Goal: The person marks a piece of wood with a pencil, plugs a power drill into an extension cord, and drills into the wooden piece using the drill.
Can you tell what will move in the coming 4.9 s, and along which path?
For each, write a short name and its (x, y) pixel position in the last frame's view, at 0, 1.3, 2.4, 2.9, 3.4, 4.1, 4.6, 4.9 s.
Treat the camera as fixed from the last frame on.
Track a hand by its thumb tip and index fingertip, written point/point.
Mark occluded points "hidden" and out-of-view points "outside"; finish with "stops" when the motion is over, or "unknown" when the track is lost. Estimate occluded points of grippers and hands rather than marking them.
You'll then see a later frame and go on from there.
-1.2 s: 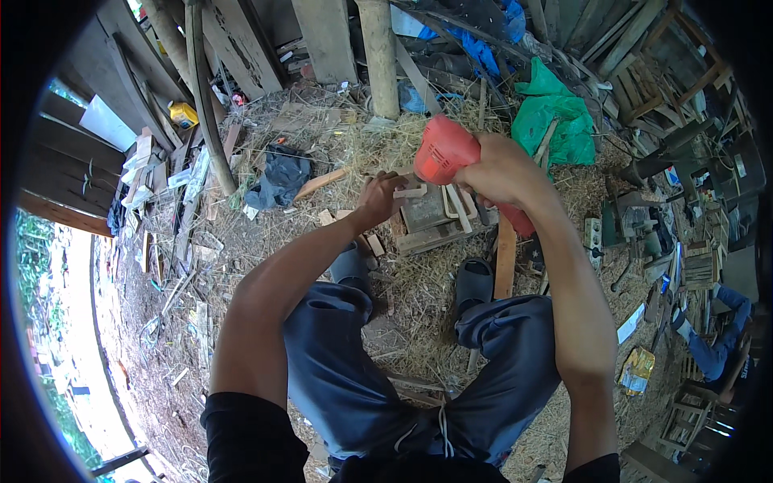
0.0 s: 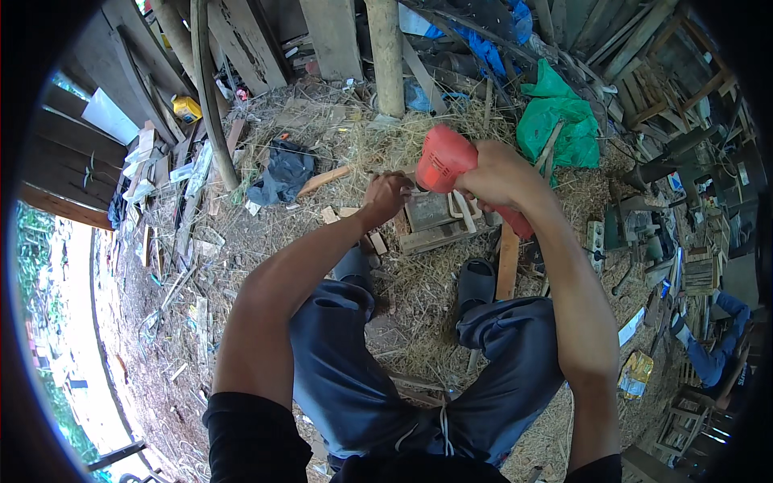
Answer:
red power drill: (448, 159) (429, 154) (434, 155) (431, 156) (432, 157) (430, 163) (430, 158) (442, 155)
left hand: (409, 198)/(409, 188) (395, 201)/(400, 186) (396, 198)/(400, 186) (394, 198)/(399, 186) (393, 200)/(399, 186) (401, 198)/(401, 192) stops
right hand: (473, 183)/(473, 180) (456, 173)/(457, 174) (458, 176)/(456, 175) (458, 179)/(455, 174) (458, 180)/(457, 177) (451, 180)/(457, 179) (457, 179)/(462, 173) (469, 175)/(469, 175)

